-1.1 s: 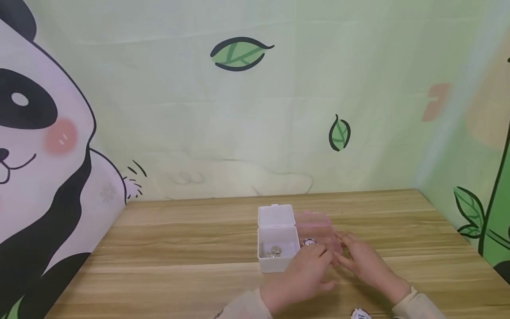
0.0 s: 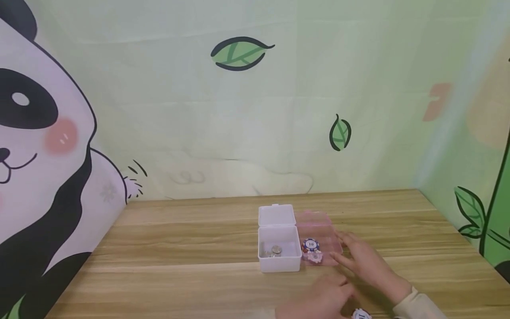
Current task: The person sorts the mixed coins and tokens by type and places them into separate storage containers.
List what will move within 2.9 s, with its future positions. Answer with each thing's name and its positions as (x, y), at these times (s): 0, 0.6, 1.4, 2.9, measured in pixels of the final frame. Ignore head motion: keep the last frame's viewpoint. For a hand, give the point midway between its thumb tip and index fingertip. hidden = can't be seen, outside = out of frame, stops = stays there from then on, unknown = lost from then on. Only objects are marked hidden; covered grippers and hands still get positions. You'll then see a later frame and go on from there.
white and dark poker chip: (362, 315) (362, 315) (359, 315) (332, 281)
left hand: (343, 297) (345, 300) (342, 300) (321, 270)

